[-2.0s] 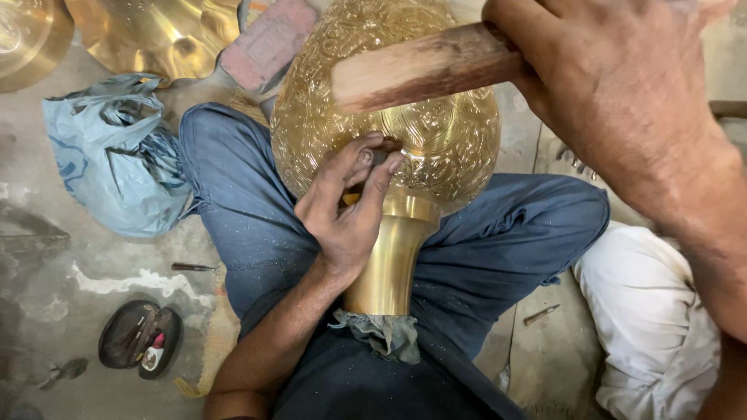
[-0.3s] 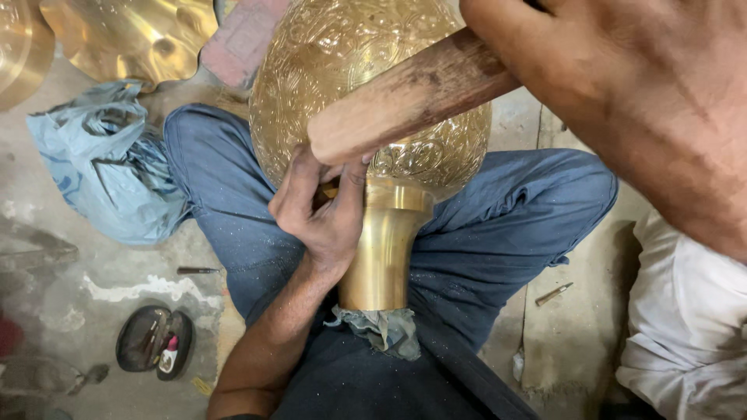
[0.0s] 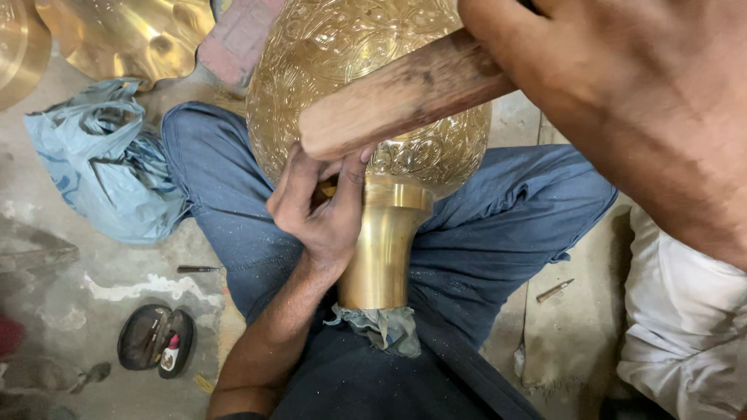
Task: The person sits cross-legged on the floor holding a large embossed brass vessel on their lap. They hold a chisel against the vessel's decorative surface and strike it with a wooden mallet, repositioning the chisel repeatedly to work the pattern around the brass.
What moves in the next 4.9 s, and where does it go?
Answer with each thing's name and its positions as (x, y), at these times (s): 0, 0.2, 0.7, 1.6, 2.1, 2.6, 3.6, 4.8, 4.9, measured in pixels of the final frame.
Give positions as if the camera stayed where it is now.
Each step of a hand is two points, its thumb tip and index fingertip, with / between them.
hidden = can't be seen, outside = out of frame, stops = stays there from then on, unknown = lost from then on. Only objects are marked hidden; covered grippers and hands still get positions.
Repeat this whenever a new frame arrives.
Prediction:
wooden mallet stick: hidden (439, 83) (422, 116) (397, 142) (403, 149) (401, 185) (422, 174) (429, 199) (437, 189)
left hand: (357, 148)/(333, 138) (348, 152)/(327, 141) (333, 176)/(314, 169) (322, 200)/(299, 194) (320, 215)/(293, 201) (322, 222)/(303, 213) (331, 224)/(313, 220) (327, 210)/(309, 200) (319, 212)/(292, 192)

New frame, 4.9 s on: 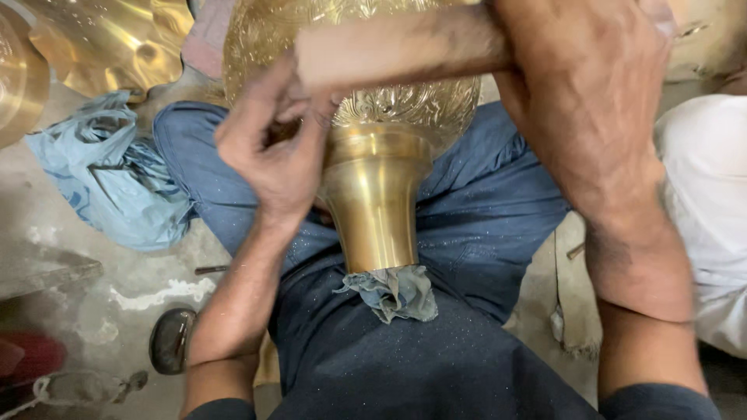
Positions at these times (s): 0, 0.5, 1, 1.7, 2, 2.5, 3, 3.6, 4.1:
small steel chisel: hidden (367, 78) (364, 79) (361, 79) (360, 79) (370, 82) (379, 85) (389, 89) (394, 92)
wooden mallet stick: (461, 42) (483, 56) (502, 70) (502, 55) (519, 51) (533, 48) (507, 61) (561, 53) (577, 58)
left hand: (338, 91)/(308, 61) (369, 101)/(358, 64) (353, 104)/(346, 69) (351, 102)/(343, 69) (356, 100)/(348, 62) (359, 100)/(355, 64) (372, 103)/(362, 72) (380, 109)/(374, 77) (383, 108)/(379, 81)
right hand: (538, 57)/(531, 14) (504, 87)/(514, 48) (539, 87)/(544, 36) (538, 70)/(541, 34) (542, 86)/(546, 40) (548, 82)/(539, 40) (557, 89)/(565, 36) (563, 92)/(572, 37) (567, 102)/(562, 55)

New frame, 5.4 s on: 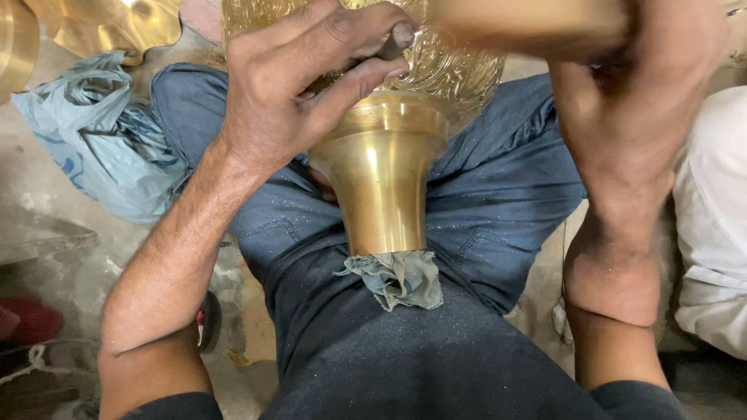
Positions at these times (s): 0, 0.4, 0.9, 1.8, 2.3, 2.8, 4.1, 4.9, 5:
large embossed brass vessel: (369, 66) (369, 66) (369, 66) (369, 66) (369, 66) (369, 66) (369, 66) (350, 53) (350, 49)
small steel chisel: (394, 42) (387, 38) (392, 40) (402, 43) (404, 44) (406, 44) hidden (272, 82) (281, 83)
wooden mallet stick: (572, 26) (560, 32) (532, 29) (574, 22) (606, 31) (624, 30) (531, 42) outside outside
left hand: (381, 72)/(379, 24) (384, 67)/(386, 19) (388, 66)/(380, 19) (387, 71)/(385, 26) (381, 70)/(386, 26) (389, 72)/(394, 24) (392, 74)/(387, 45) (281, 81)/(253, 40) (294, 86)/(268, 46)
right hand: (573, 64)/outside (580, 62)/(612, 24) (588, 63)/(631, 10) (601, 60)/(612, 9) (590, 72)/(614, 16) (575, 47)/outside (582, 76)/(582, 26) (399, 90)/outside (399, 85)/outside

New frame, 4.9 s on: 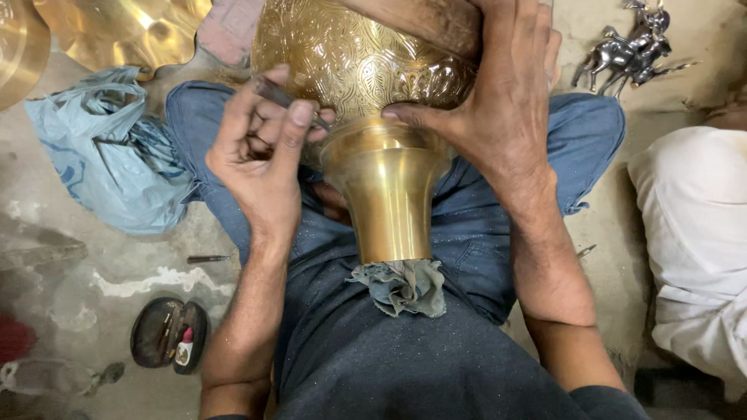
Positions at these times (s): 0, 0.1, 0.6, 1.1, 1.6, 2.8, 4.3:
large embossed brass vessel: (373, 84) (373, 81) (366, 71) (357, 72) (376, 58) (382, 79) (382, 79)
small steel chisel: (292, 105) (298, 106) (301, 86) (321, 80) (310, 49) outside outside
wooden mallet stick: (449, 23) (448, 21) outside outside outside outside outside
left hand: (301, 104)/(277, 68) (311, 109)/(289, 73) (312, 90)/(293, 52) (331, 91)/(311, 49) (321, 56)/(301, 13) (394, 16)/outside (394, 28)/outside
right hand: (403, 117)/outside (402, 113)/outside (421, 67)/outside (419, 64)/outside (420, 73)/outside outside outside

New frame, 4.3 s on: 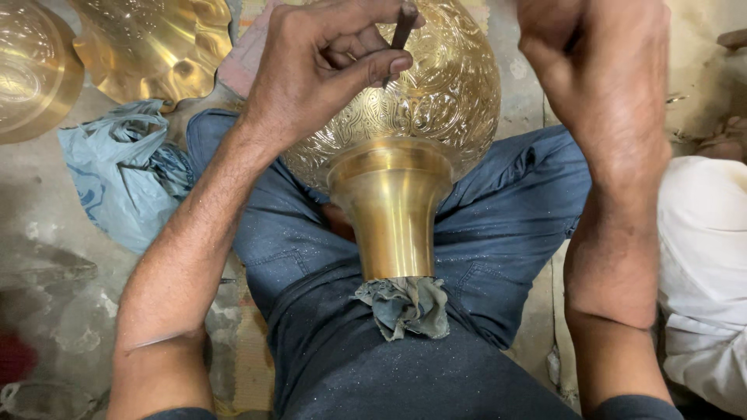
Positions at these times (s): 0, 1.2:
wooden mallet stick: (554, 21) (569, 47)
left hand: (397, 66)/(400, 21) (395, 66)/(394, 35)
right hand: (542, 36)/(568, 40) (558, 25)/(570, 34)

